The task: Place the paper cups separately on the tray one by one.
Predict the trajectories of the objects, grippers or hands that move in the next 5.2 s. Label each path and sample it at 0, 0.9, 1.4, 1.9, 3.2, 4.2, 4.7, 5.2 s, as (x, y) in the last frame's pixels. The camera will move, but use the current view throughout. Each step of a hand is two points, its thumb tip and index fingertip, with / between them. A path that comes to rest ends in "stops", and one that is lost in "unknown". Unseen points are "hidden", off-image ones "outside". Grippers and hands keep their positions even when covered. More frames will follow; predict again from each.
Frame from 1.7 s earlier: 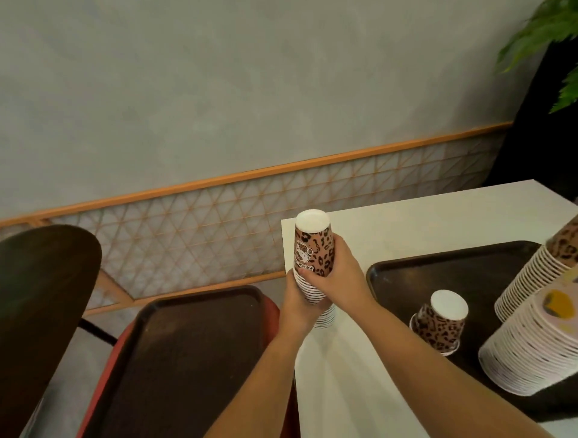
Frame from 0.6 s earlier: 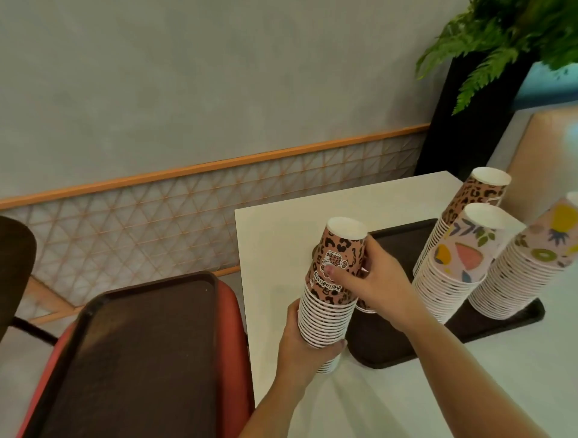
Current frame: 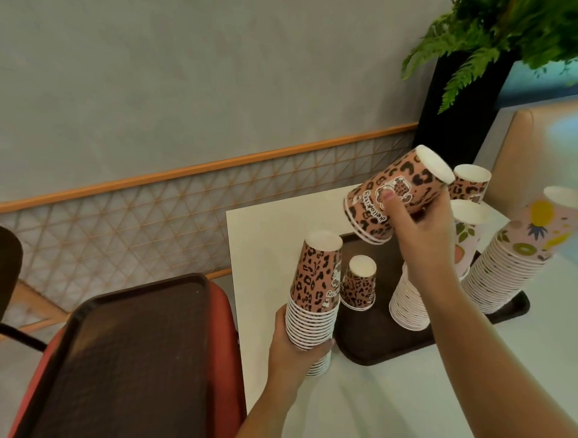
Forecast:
leopard-print paper cup stack: (314, 303) (311, 298) (318, 324) (315, 302) (318, 307) (316, 329) (316, 304) (319, 305)
few nested leopard-print cups: hidden hidden (338, 248) (369, 241) hidden hidden hidden hidden
few nested leopard-print cups: hidden hidden hidden hidden hidden (327, 270) (373, 222) hidden
left hand: (338, 347)/(301, 301) (335, 341)/(297, 297) (339, 346)/(307, 301) (336, 342)/(302, 298) (340, 340)/(306, 298) (340, 337)/(308, 297) (340, 334)/(305, 293) (343, 332)/(308, 291)
right hand: (378, 193)/(407, 174) (329, 257)/(346, 222) (328, 246)/(344, 224) (351, 243)/(383, 217) (369, 209)/(398, 193) (317, 264)/(332, 232) (360, 219)/(389, 191) (307, 297)/(324, 248)

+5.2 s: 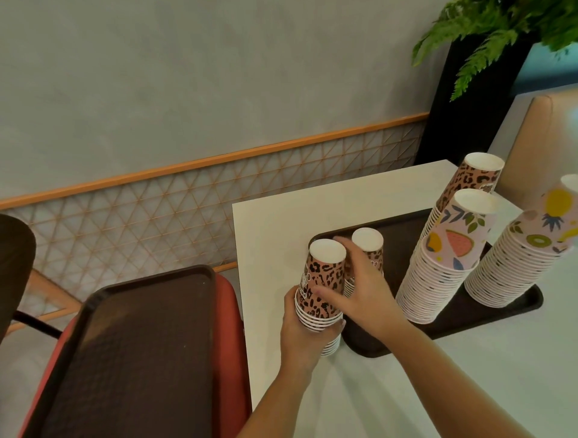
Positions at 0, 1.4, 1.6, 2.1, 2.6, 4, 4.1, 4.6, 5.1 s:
leopard-print paper cup stack: (322, 296) (320, 297) (324, 292) (330, 318) (328, 297) (331, 290) (330, 289) (328, 286) (330, 301)
few nested leopard-print cups: hidden hidden hidden (336, 258) (382, 207) hidden hidden hidden hidden
few nested leopard-print cups: hidden hidden hidden hidden hidden (386, 185) (389, 183) (369, 240) hidden
left hand: (347, 324)/(311, 283) (344, 321)/(312, 284) (347, 317)/(316, 279) (356, 325)/(323, 283) (352, 322)/(321, 287) (355, 321)/(322, 281) (355, 320)/(321, 281) (354, 316)/(319, 276) (362, 322)/(319, 270)
right hand: (309, 287)/(328, 238) (345, 245)/(380, 204) (322, 262)/(343, 215) (317, 263)/(335, 230) (358, 213)/(392, 184) (368, 187)/(401, 158) (369, 187)/(407, 158) (353, 232)/(384, 198) (308, 284)/(328, 239)

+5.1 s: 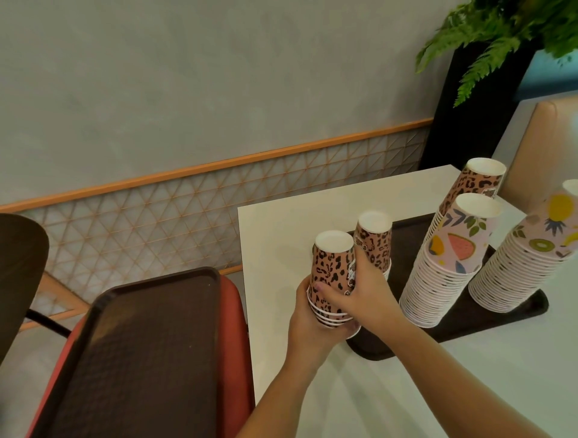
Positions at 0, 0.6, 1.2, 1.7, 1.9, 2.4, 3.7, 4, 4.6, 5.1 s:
leopard-print paper cup stack: (333, 303) (337, 293) (331, 275) (359, 163) (367, 174) (371, 222) hidden hidden hidden hidden
leopard-print paper cup stack: (373, 254) (373, 254) (373, 254) (373, 254) (373, 254) (380, 252) (382, 237) (379, 234) stops
tall leopard-print paper cup stack: (466, 192) (466, 192) (466, 192) (466, 192) (466, 192) (466, 192) (466, 192) (466, 192) (458, 210) (435, 224)
watermelon-print paper cup stack: (450, 260) (450, 260) (450, 260) (450, 260) (450, 260) (450, 260) (494, 262) (492, 261) (486, 262) (486, 262)
few nested leopard-print cups: (332, 275) (374, 205) (374, 234) hidden hidden hidden hidden hidden hidden hidden
left hand: (365, 324)/(323, 272) (362, 325)/(329, 283) (357, 304)/(324, 267) (393, 195)/(350, 165) (399, 203)/(361, 177) (399, 248)/(362, 221) (403, 234)/(364, 213) (435, 227)/(406, 209) (473, 238)/(448, 198) (464, 231)/(424, 205)
right hand: (312, 285)/(332, 241) (342, 212)/(381, 179) (363, 231)/(397, 197) (406, 182)/(408, 153) (399, 182)/(410, 150) (477, 200)/(500, 167) (481, 262)/(537, 209) (482, 262)/(540, 209) (559, 244)/outside (534, 249)/(574, 215)

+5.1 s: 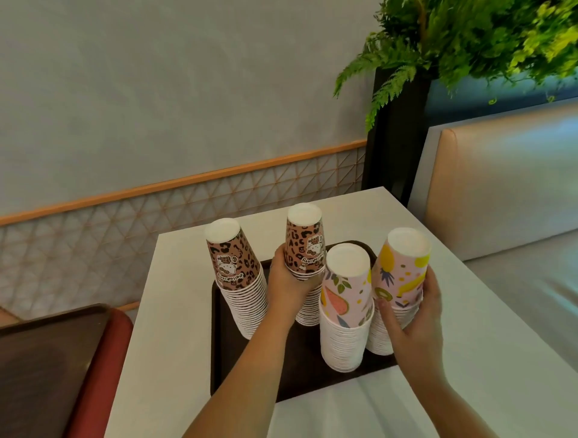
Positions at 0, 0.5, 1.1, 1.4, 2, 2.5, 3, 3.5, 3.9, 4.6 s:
leopard-print paper cup stack: (238, 277) (238, 277) (238, 277) (238, 277) (238, 277) (238, 277) (238, 277) (241, 277) (229, 253) (228, 244)
tall leopard-print paper cup stack: (305, 264) (296, 270) (296, 270) (296, 270) (296, 270) (296, 270) (296, 270) (295, 269) (280, 245) (277, 235)
watermelon-print paper cup stack: (346, 307) (346, 307) (350, 295) (349, 266) (324, 227) stops
pineapple-print paper cup stack: (396, 290) (397, 291) (394, 278) (386, 254) (360, 218) stops
left hand: (329, 274)/(297, 243) (328, 334)/(286, 292) (370, 323)/(328, 295) (368, 292)/(324, 274) (342, 245)/(308, 236) (349, 253)/(310, 245) (316, 348)/(305, 328) (276, 307)/(229, 287) (257, 281)/(224, 262) (258, 273)/(216, 259)
right hand: (376, 298)/(419, 261) (366, 312)/(415, 266) (375, 309)/(402, 256) (377, 284)/(393, 240) (355, 243)/(367, 207) (356, 246)/(375, 210) (338, 308)/(342, 275) (291, 314)/(312, 271) (277, 287)/(297, 252) (285, 274)/(297, 247)

